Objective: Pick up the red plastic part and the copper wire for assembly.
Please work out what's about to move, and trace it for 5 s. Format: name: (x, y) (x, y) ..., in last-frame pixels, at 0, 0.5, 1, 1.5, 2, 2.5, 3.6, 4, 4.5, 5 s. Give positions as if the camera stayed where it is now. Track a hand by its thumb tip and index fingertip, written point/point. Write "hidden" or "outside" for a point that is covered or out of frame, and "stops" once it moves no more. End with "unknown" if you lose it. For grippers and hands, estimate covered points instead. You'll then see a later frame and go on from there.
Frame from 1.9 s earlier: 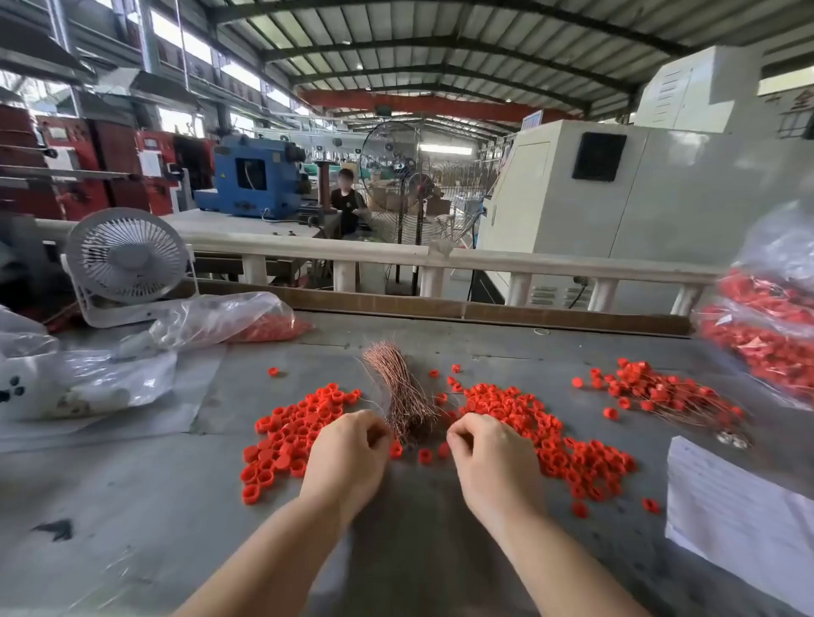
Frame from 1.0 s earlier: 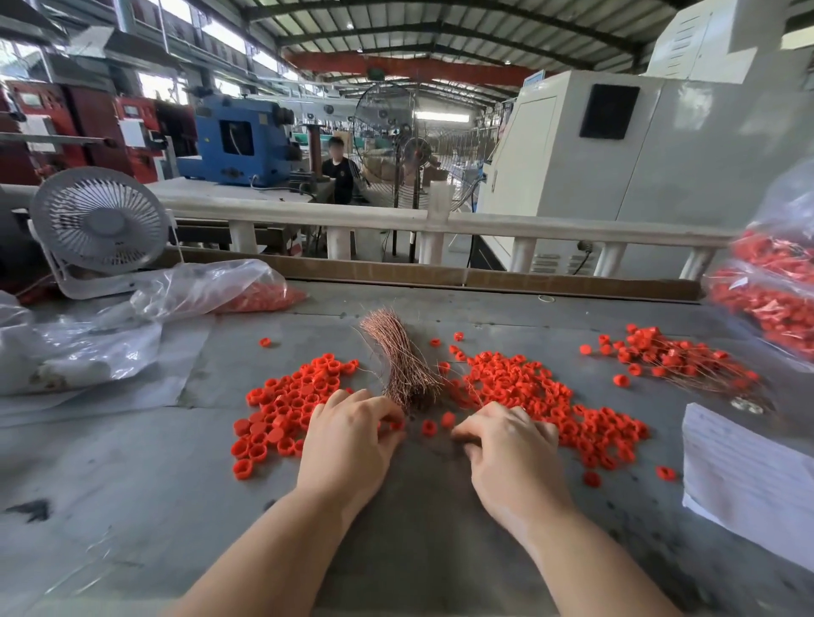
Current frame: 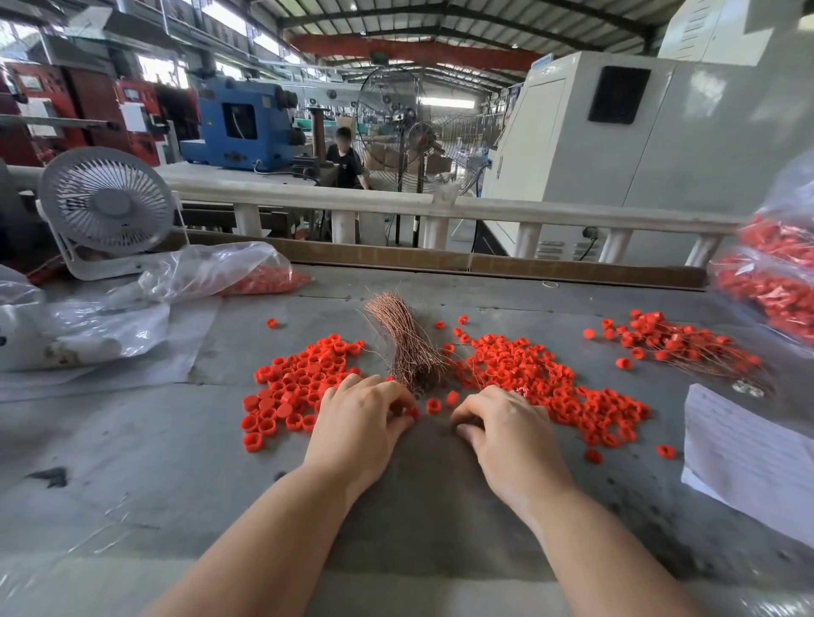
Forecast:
red plastic cap: (411, 412) (417, 410) (418, 400) (414, 387) (450, 398) (442, 397) (428, 378) stops
thin copper wire: hidden (451, 426) (457, 409) (459, 397) (459, 392) (449, 400) (446, 385) (436, 394) (441, 420) (460, 386)
left hand: (419, 397)/(419, 384) (417, 413)/(425, 397) (431, 403)/(425, 398) (421, 394)/(422, 378) (448, 407)/(456, 396) (445, 405)/(453, 395) (432, 384)/(436, 376) (425, 383)/(428, 374) (428, 391)/(431, 380) (422, 381)/(434, 368)
right hand: (453, 414)/(443, 410) (465, 413)/(453, 412) (465, 404)/(455, 402) (468, 394)/(459, 398) (465, 386)/(455, 389) (447, 397)/(441, 401) (460, 390)/(452, 384) (433, 401)/(439, 405) (539, 345)/(524, 323) (483, 372)/(473, 354)

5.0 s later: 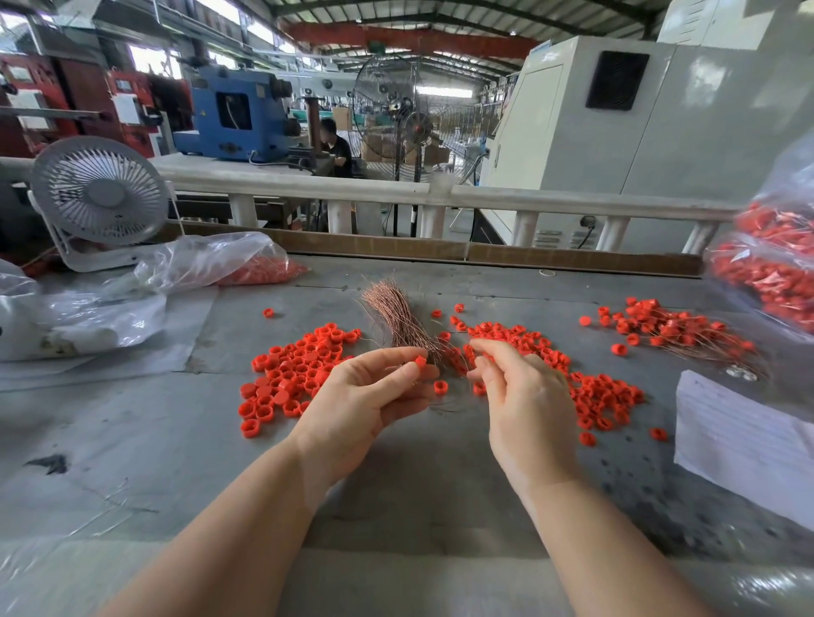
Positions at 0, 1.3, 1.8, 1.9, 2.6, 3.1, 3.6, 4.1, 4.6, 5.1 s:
thin copper wire: (455, 371) (453, 356) (448, 356) (448, 358) (443, 373) (443, 371) (442, 373) stops
left hand: (417, 367)/(429, 353) (414, 375)/(423, 353) (416, 374)/(425, 354) (417, 377)/(426, 355) (411, 372)/(423, 354) (405, 373)/(420, 354) (410, 377)/(423, 360) (412, 381)/(431, 362) (414, 387)/(431, 361) (414, 388)/(431, 362)
right hand: (478, 357)/(468, 339) (481, 354)/(460, 343) (469, 349)/(446, 343) (467, 352)/(443, 352) (463, 364)/(442, 367) (460, 362)/(441, 360) (453, 369)/(447, 373) (448, 373)/(443, 381) stops

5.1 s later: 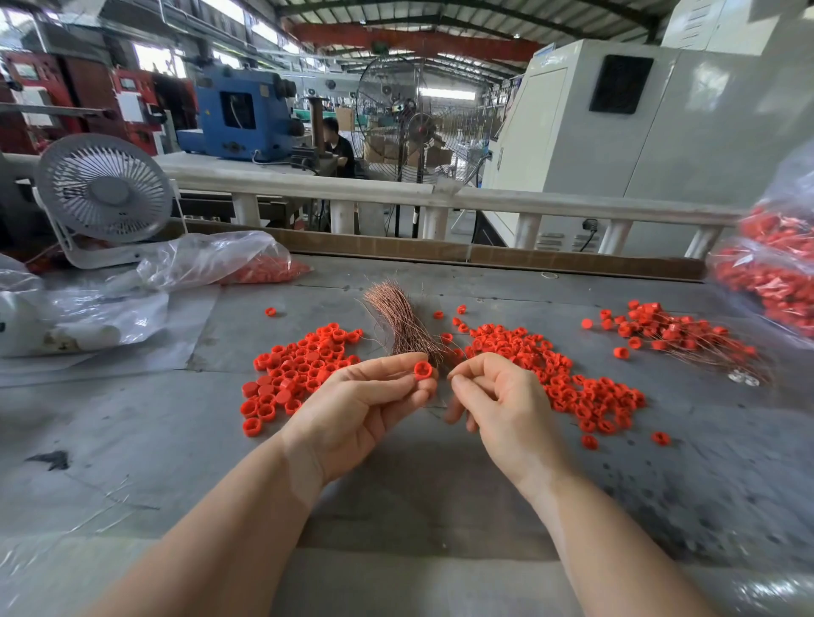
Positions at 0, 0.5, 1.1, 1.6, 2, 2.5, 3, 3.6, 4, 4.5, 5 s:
thin copper wire: (443, 378) (444, 378) (445, 379) (446, 379) (446, 380) (446, 382) (444, 382) (445, 381) (444, 391) (446, 403) (449, 405)
right hand: (452, 375)/(447, 387) (453, 373)/(448, 386) (449, 374)/(446, 385) (449, 372)/(447, 383) (449, 375)/(447, 388) (448, 375)/(445, 388) (445, 374)/(442, 389) (431, 373)/(433, 387) (428, 388)/(429, 386) (525, 371)/(512, 360) (497, 389)/(485, 378)

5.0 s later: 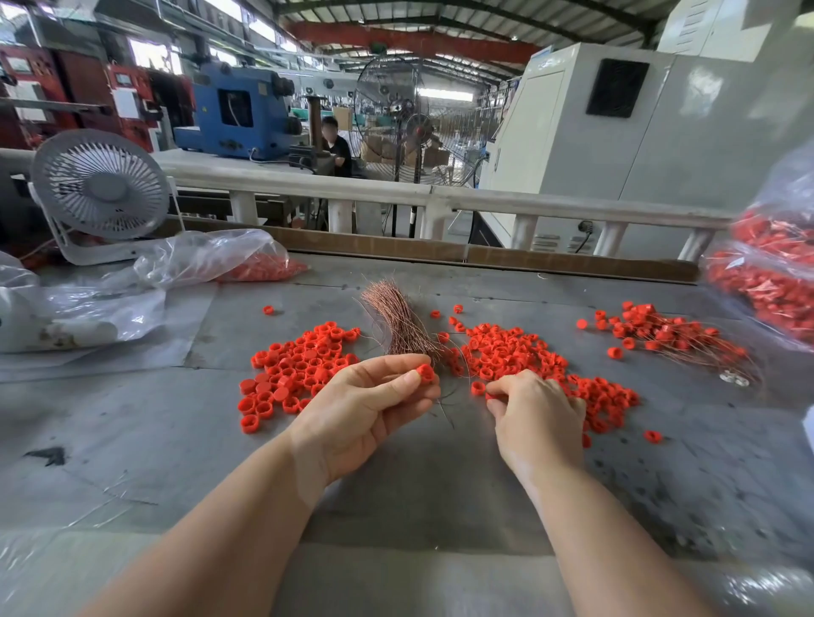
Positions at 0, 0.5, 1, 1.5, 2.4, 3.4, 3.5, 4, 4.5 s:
thin copper wire: (446, 402) (457, 395) (440, 382) (439, 384) (442, 384) (440, 384) (440, 384) (439, 388) (437, 399)
right hand: (493, 387)/(481, 377) (484, 377)/(473, 372) (441, 376)/(433, 379) (438, 379)/(431, 382) (437, 379)/(434, 383) (436, 378)/(434, 383) (435, 379)/(433, 382) (428, 383)/(431, 378) (445, 378)/(445, 383)

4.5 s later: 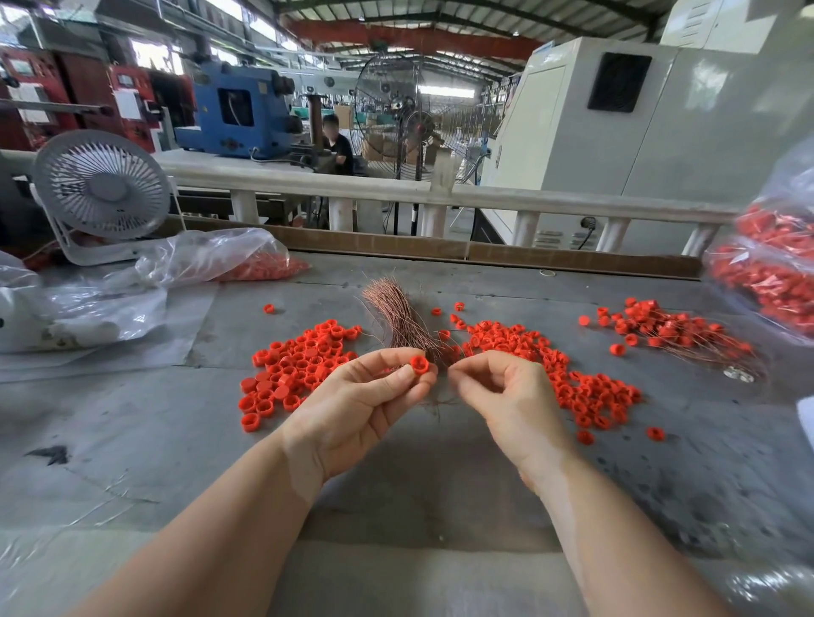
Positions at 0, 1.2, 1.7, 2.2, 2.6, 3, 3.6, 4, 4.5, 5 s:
red plastic cap: (420, 364) (426, 369) stops
left hand: (413, 375)/(428, 359) (422, 375)/(432, 364) (429, 380)/(441, 368) stops
right hand: (446, 375)/(446, 380) (438, 375)/(438, 361) (436, 376)/(438, 370) stops

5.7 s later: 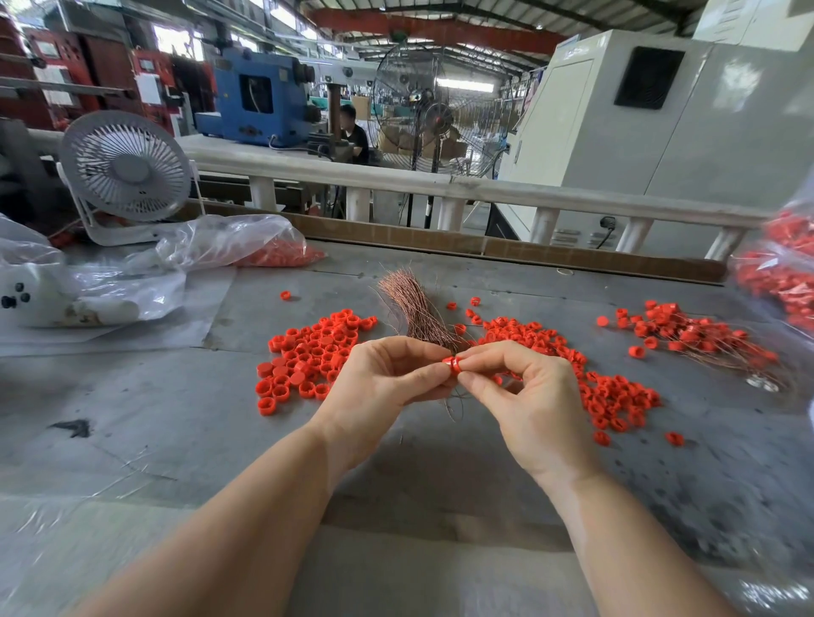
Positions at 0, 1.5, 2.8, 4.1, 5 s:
red plastic cap: (449, 365) (429, 336) (426, 356) (445, 360) (448, 364)
thin copper wire: (454, 402) (432, 370) (435, 382) (458, 370) (459, 373)
small red plastic insert: (457, 365) (482, 358) (463, 380) (463, 411) (463, 411)
left hand: (451, 374)/(452, 361) (423, 342)/(435, 333) (424, 355)/(429, 355) (438, 369)/(453, 354) (439, 372)/(456, 356)
right hand: (455, 373)/(452, 369) (483, 360)/(485, 361) (467, 384)/(463, 390) (465, 369)/(458, 371) (466, 373)/(459, 375)

